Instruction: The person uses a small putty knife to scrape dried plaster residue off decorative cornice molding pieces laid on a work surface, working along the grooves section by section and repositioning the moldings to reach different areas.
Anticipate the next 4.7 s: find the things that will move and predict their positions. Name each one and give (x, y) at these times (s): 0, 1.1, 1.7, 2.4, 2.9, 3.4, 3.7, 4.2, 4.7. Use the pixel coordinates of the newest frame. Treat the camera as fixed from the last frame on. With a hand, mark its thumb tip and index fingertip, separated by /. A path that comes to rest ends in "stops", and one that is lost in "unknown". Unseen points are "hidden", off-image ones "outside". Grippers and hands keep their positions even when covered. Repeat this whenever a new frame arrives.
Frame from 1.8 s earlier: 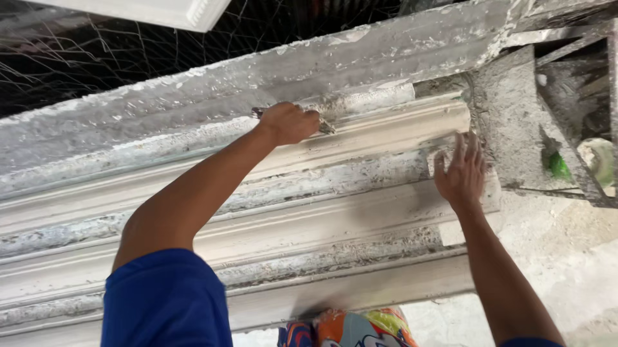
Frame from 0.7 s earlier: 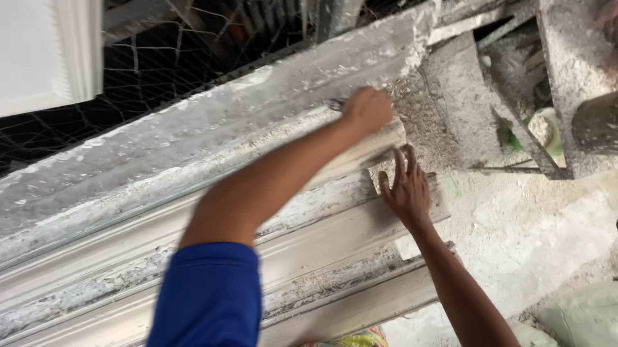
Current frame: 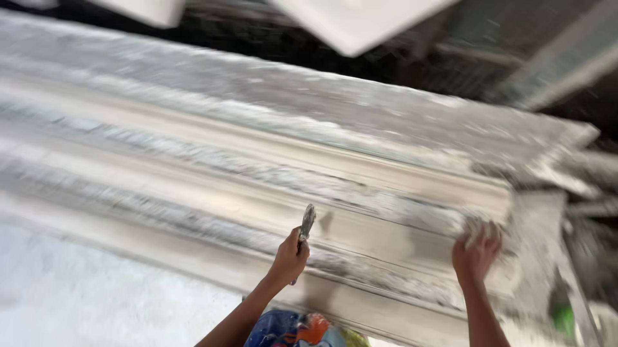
small putty knife with purple handle: (303, 238) (48, 292) outside outside outside outside outside outside outside
left hand: (307, 242)/(306, 230) (55, 301)/(48, 294) outside outside outside outside outside outside outside
right hand: (467, 232)/(483, 220) (101, 219)/(104, 218) (40, 130)/(47, 124) (52, 108)/(73, 86) (59, 110)/(79, 88) (55, 110)/(75, 89) (49, 107)/(73, 88) (45, 141)/(63, 131) (34, 123)/(53, 119)

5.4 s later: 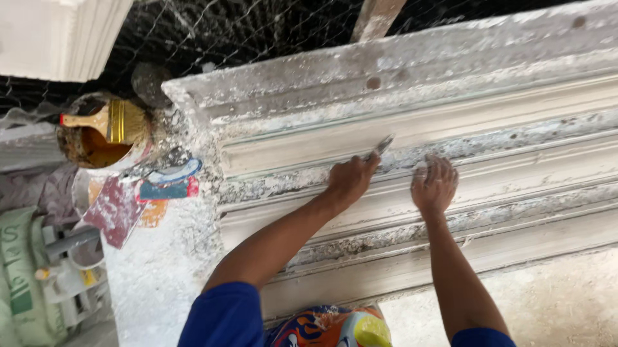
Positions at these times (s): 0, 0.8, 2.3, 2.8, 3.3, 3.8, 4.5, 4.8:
small putty knife with purple handle: (374, 155) (433, 138) (505, 121) (592, 106) outside outside outside outside
left hand: (371, 163)/(370, 158) (428, 152)/(436, 133) (494, 132)/(508, 115) (581, 116)/(593, 103) outside outside outside outside
right hand: (422, 163)/(429, 152) (444, 175)/(447, 163) outside outside outside outside outside outside

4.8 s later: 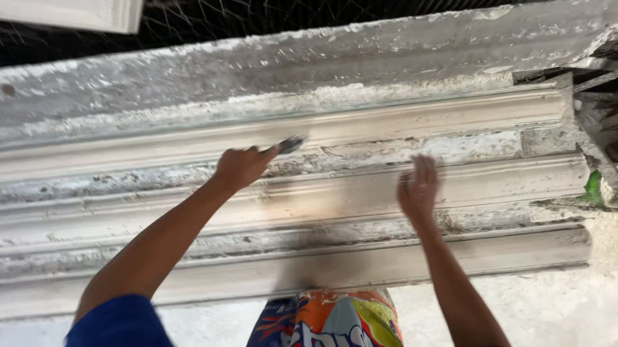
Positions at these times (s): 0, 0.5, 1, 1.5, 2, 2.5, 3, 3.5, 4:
small putty knife with purple handle: (276, 149) (311, 151) (306, 160) (341, 157) (340, 158) (379, 156) (371, 150) (383, 150) (398, 148)
left hand: (274, 161)/(288, 144) (294, 163)/(305, 151) (308, 173)/(314, 158) (323, 170)/(333, 155) (343, 173)/(350, 156) (360, 170)/(368, 150) (365, 166)/(374, 148) (370, 159)/(381, 145) (392, 160)/(404, 146)
right hand: (405, 169)/(413, 152) (472, 148)/(487, 127) (470, 152)/(485, 132) (467, 154)/(485, 134) (468, 155)/(486, 136) (464, 156)/(483, 136) (464, 157)/(484, 136) (465, 158)/(482, 137) (463, 162)/(482, 142)

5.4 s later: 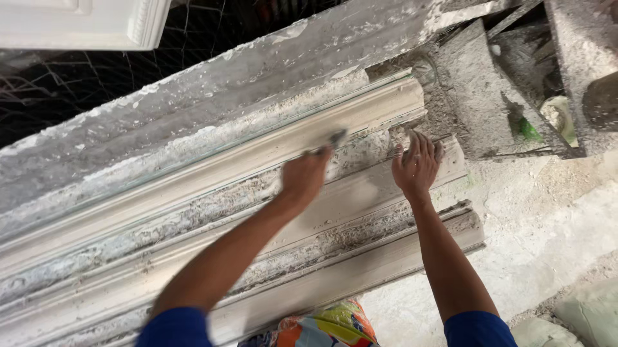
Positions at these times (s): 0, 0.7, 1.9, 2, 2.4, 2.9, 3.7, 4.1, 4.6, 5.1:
small putty knife with purple handle: (325, 147) (430, 109) outside outside outside outside outside outside outside outside
left hand: (324, 158)/(329, 142) (428, 120)/(432, 104) outside outside outside outside outside outside outside outside
right hand: (400, 144)/(410, 129) (398, 146)/(412, 129) outside outside outside outside outside outside outside outside

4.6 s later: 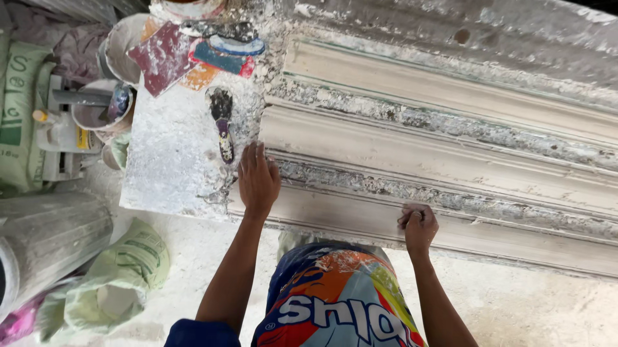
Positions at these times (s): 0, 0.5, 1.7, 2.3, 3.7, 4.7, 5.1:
small putty knife with purple handle: (223, 125) (220, 123) (307, 179) (152, 146) (281, 179) (325, 176) (316, 180)
left hand: (271, 160)/(260, 144) (240, 143)/(226, 126) (297, 181)/(297, 180) (158, 146)/(146, 136) (270, 192)/(283, 180) (314, 172)/(323, 172) (312, 177)/(323, 175)
right hand: (416, 212)/(408, 207) (411, 204)/(403, 199) (319, 185)/(312, 171) (261, 196)/(252, 179) (392, 225)/(442, 228) (398, 232)/(453, 241) (395, 232)/(453, 241)

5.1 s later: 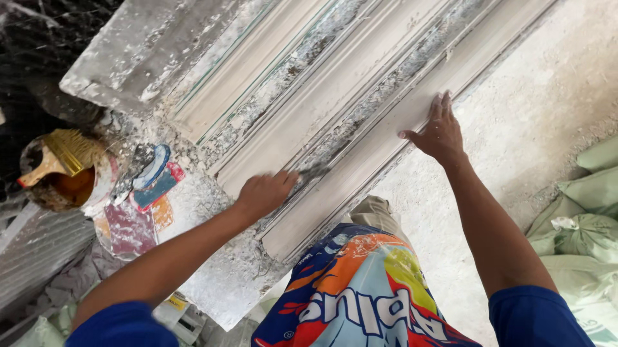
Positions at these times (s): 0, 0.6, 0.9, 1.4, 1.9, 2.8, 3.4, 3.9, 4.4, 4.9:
small putty knife with purple handle: (298, 177) (322, 148) (403, 57) (381, 87) (433, 29) outside outside (464, 6) (450, 18) outside
left hand: (292, 179)/(298, 168) (313, 157)/(320, 143) (388, 66)/(391, 58) (359, 99)/(375, 82) (421, 30)/(426, 26) outside outside (445, 19)/(452, 1) (427, 23)/(439, 14) outside
right hand: (394, 135)/(442, 87) (391, 139)/(437, 91) (385, 144)/(424, 104) (478, 60)/(518, 18) (479, 54)/(528, 4) (471, 56)/(518, 13) (460, 66)/(494, 29) (499, 38)/(513, 17) (520, 12)/outside (523, 8)/outside

